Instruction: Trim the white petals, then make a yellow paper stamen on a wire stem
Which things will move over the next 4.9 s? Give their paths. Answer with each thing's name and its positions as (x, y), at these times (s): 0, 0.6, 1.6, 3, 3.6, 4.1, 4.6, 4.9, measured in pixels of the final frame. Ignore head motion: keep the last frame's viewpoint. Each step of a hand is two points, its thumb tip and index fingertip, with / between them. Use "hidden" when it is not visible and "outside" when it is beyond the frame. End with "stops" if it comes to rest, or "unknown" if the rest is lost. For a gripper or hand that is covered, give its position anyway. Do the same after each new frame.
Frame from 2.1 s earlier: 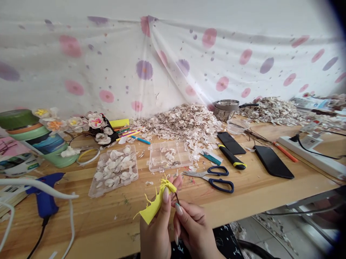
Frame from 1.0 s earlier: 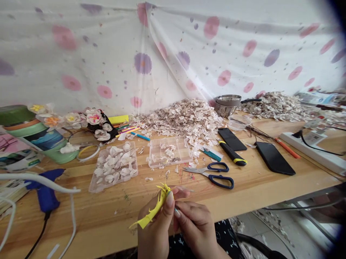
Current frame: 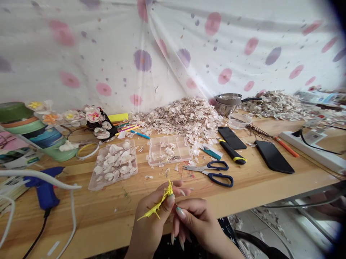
yellow fringed paper strip: (162, 199) (166, 190) (169, 198) (168, 204) (170, 201) (161, 200) (184, 242) (189, 236)
thin brown wire stem: (176, 204) (179, 197) hidden hidden hidden hidden hidden hidden
left hand: (173, 191)/(178, 192) (166, 185)/(176, 179) (181, 191)/(183, 183) (178, 203)/(193, 201) (185, 196)/(192, 196) (172, 194)/(183, 214) (188, 230)/(186, 246) (204, 252)/outside
right hand: (175, 209)/(169, 232) (179, 200)/(171, 214) (177, 202)/(171, 203) (175, 221)/(172, 230) (175, 208)/(171, 223) (178, 218)/(174, 214) outside/(175, 230) (194, 256)/(186, 229)

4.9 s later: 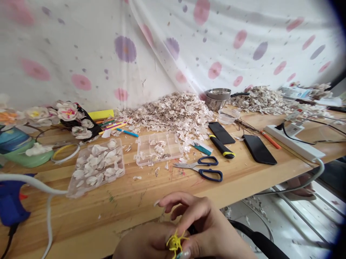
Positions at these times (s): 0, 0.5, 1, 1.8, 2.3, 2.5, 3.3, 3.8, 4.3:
yellow fringed paper strip: (175, 243) (185, 219) (191, 213) (183, 218) (165, 206) (166, 209) outside (164, 198) (165, 255)
left hand: (190, 258)/outside (184, 242)/(184, 247) (187, 220)/(186, 251) (180, 234)/(172, 258) (155, 218)/(163, 245) (155, 220)/(163, 250) (182, 250)/outside (163, 210)/(172, 224) unknown
right hand: outside/(170, 237) (179, 228)/(177, 223) (192, 222)/(180, 216) (180, 230)/(182, 220) (165, 213)/(175, 216) (168, 216)/(177, 221) outside (161, 205)/(160, 205) outside/(159, 257)

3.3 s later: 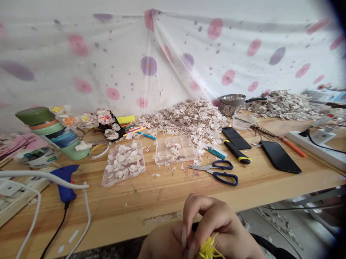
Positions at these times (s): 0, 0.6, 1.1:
yellow fringed paper strip: (208, 250) (187, 187) (192, 224)
left hand: (202, 234)/(208, 246) (185, 198)/(191, 215) unknown
right hand: (201, 253)/(189, 249) (185, 191)/(183, 192) (195, 233)/(188, 224)

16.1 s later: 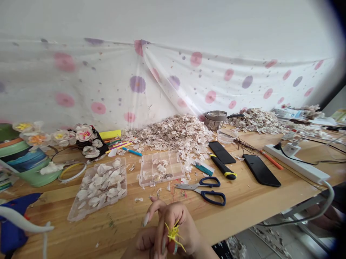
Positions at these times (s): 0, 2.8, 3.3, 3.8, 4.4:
yellow fringed paper strip: (173, 234) (178, 228) (171, 216) (170, 212) (161, 195)
right hand: (169, 255)/(174, 243) (181, 247)/(174, 241) (167, 230)/(166, 227) (169, 220)/(164, 226) (160, 204)/(157, 200)

